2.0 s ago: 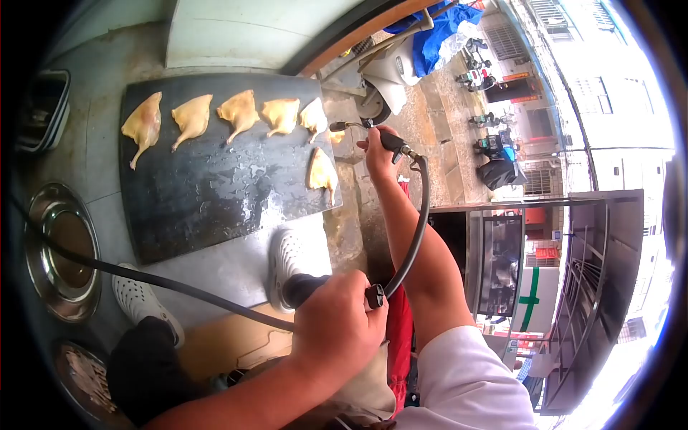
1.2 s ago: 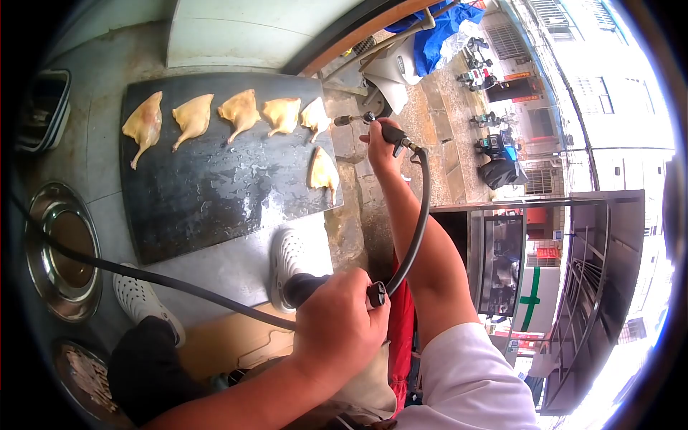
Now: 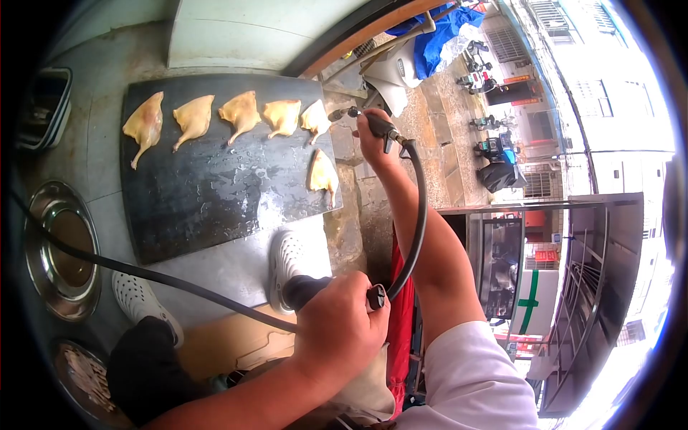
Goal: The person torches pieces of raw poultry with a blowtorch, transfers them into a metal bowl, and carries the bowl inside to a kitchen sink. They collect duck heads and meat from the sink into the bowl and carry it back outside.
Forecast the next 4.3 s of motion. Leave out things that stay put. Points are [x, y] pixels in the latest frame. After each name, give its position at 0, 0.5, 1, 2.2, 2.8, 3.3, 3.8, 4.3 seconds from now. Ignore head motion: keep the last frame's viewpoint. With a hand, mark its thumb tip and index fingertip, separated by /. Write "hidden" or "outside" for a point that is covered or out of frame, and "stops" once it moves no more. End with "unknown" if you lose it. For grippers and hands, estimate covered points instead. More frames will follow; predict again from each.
gas blowtorch with hose: [365, 118] [348, 113] [343, 100] [462, 404] outside outside outside outside
small black lighter: [376, 297] [376, 297] [373, 286] [346, 247] [321, 251] [323, 260] stops
left hand: [381, 297]/[365, 297] [381, 298]/[365, 298] [379, 287]/[363, 292] [354, 260]/[331, 250] [327, 272]/[304, 255] [335, 276]/[307, 273] [333, 277]/[312, 252] [339, 275]/[314, 254]
right hand: [358, 119]/[363, 114] [338, 113]/[342, 106] [334, 102]/[338, 96] outside outside outside outside outside

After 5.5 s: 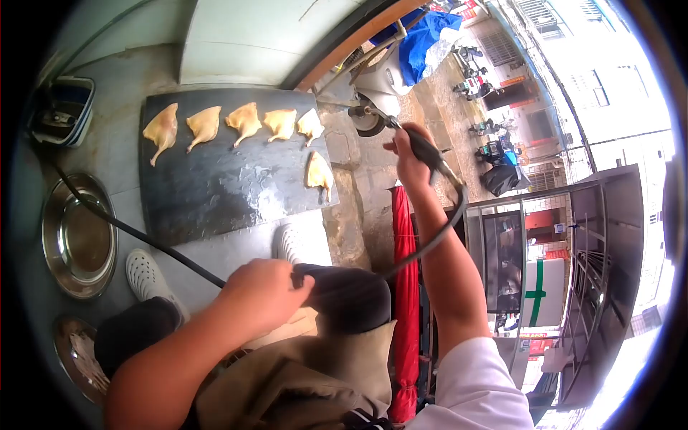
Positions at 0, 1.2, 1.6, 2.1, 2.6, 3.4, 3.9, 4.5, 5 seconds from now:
gas blowtorch with hose: [400, 129] [333, 85] [330, 78] [330, 73] [336, 74] [335, 72] [336, 71] [336, 73] [343, 73]
small black lighter: [298, 279] [307, 199] [307, 188] [305, 178] [308, 176] stops
left hand: [307, 281]/[282, 291] [315, 193]/[298, 211] [314, 181]/[296, 199] [314, 171]/[301, 190] [318, 168]/[303, 184] [317, 164]/[302, 182] [319, 163]/[304, 181] stops
right hand: [399, 133]/[401, 127] [326, 87]/[329, 85] [326, 79]/[327, 79] [325, 74]/[326, 77] [332, 76]/[332, 77] [332, 73]/[331, 75] [333, 72]/[332, 74] [333, 74]/[333, 75] [339, 74]/[339, 75]

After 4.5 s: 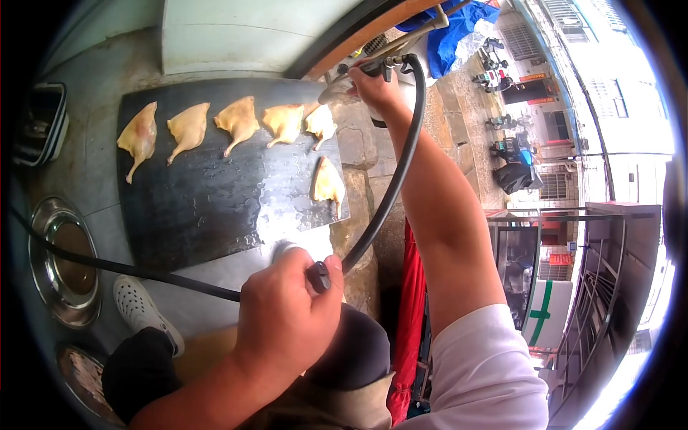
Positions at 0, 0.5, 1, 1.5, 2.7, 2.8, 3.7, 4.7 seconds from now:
gas blowtorch with hose: [358, 69] [368, 69] [371, 73] [364, 70] [387, 102] [389, 107] [400, 159] [390, 163]
small black lighter: [318, 277] [318, 278] [319, 279] [318, 282] [335, 326] [338, 333] [345, 364] [337, 397]
left hand: [332, 262]/[309, 286] [330, 261]/[308, 286] [330, 264]/[307, 289] [330, 267]/[305, 293] [347, 316]/[323, 335] [349, 322]/[324, 340] [357, 359]/[334, 369] [347, 393]/[324, 398]
right hand: [353, 70]/[353, 70] [362, 70]/[362, 72] [364, 74]/[364, 75] [357, 72]/[358, 73] [379, 101]/[377, 103] [381, 107]/[380, 108] [399, 158]/[396, 154] [385, 162]/[384, 160]

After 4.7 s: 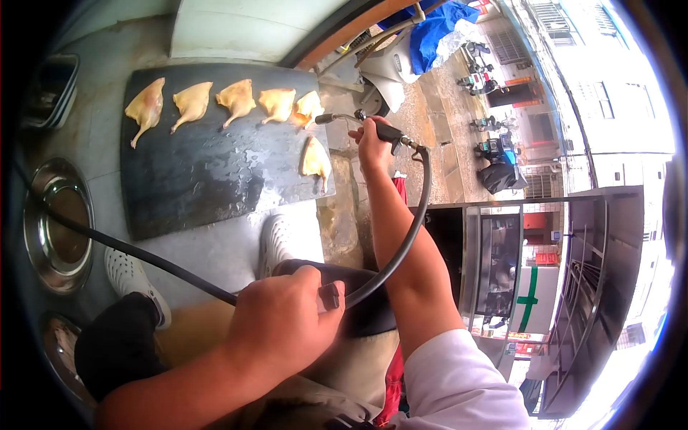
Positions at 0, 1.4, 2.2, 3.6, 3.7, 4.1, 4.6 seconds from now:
gas blowtorch with hose: [371, 124] [378, 200] [336, 246] [307, 262] [300, 260] [293, 263] [275, 280]
small black lighter: [328, 297] [315, 328] hidden hidden hidden hidden hidden
left hand: [338, 290]/[314, 301] [321, 331]/[300, 331] [349, 271]/[325, 290] [321, 320]/[290, 320] [315, 322]/[284, 323] [306, 323]/[279, 324] [341, 391]/[306, 408]
right hand: [367, 122]/[366, 122] [377, 208]/[382, 199] [338, 297]/[353, 287] [305, 343]/[330, 325] [299, 346]/[327, 329] [290, 353]/[322, 334] [321, 361]/[329, 323]

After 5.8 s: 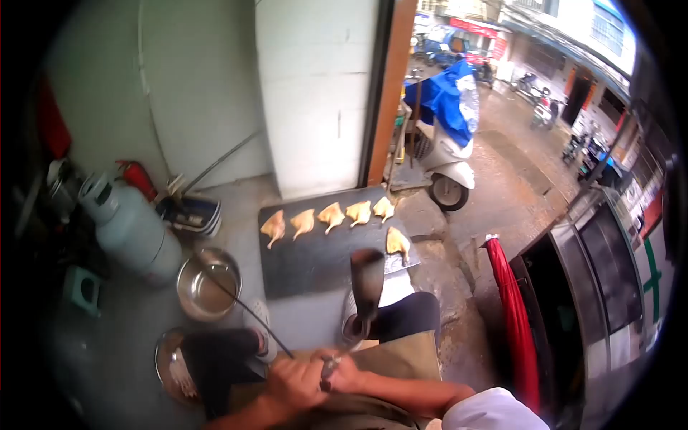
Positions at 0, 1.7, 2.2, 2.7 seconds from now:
gas blowtorch with hose: [346, 346] [263, 298] stops

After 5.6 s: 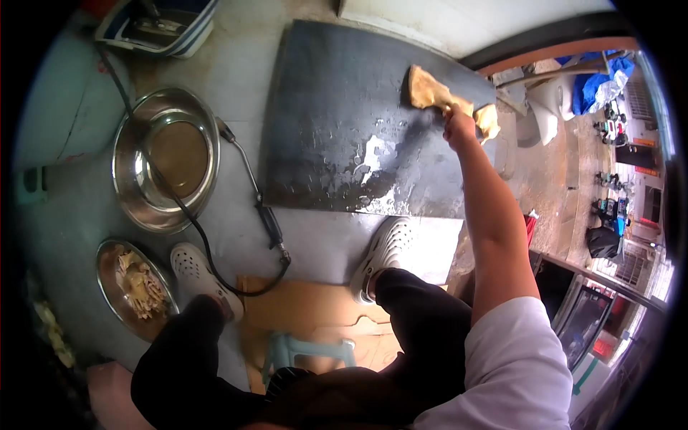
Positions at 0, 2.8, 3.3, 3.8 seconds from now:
raw duck leg: hidden [458, 168] [107, 355] [118, 391]
left hand: outside [313, 414]/[310, 397] outside outside
right hand: [446, 108]/[445, 113] [446, 185]/[444, 180] [125, 362]/[129, 338] [146, 392]/[154, 386]

